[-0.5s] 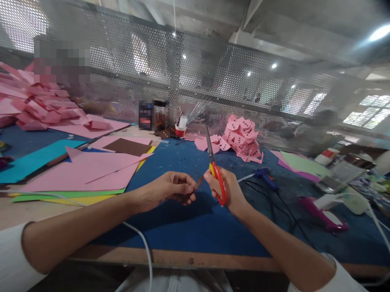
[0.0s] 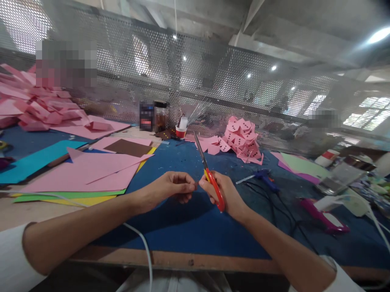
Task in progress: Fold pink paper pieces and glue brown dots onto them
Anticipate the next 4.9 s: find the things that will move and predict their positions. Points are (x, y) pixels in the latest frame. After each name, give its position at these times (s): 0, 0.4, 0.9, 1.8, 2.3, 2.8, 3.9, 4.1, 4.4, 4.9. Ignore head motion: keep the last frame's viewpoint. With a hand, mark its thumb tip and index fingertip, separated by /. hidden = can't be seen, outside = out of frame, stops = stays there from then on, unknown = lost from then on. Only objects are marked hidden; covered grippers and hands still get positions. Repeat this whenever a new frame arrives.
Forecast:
red and yellow scissors: (208, 172) (207, 179) (202, 183) (200, 184) (200, 183) (200, 183) (202, 180) (200, 183) stops
small brown paper strip: (196, 185) (182, 168) (176, 161) stops
left hand: (197, 187)/(194, 190) (183, 170)/(183, 170) (177, 162)/(176, 165) stops
right hand: (200, 181)/(202, 185) (205, 189)/(207, 188) (203, 191)/(208, 192) (201, 193)/(206, 193) (202, 193)/(206, 192) (202, 192)/(206, 191) (204, 189)/(206, 192) (203, 191)/(205, 193) (201, 194)/(205, 195) (201, 194)/(207, 195)

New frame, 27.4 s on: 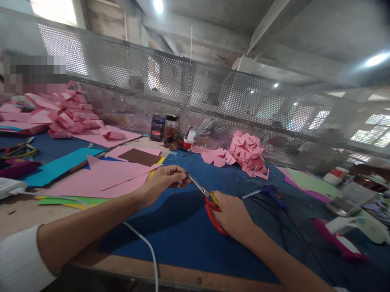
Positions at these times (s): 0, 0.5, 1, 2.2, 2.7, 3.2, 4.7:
small brown paper strip: (186, 174) (187, 174) (186, 173) (186, 174) (185, 174) (184, 176) (176, 175)
right hand: (210, 206)/(214, 205) (210, 207)/(214, 210) (209, 207)/(214, 209) (209, 207)/(213, 207) (210, 208)/(213, 208) (212, 201)/(216, 207) (211, 197)/(217, 200)

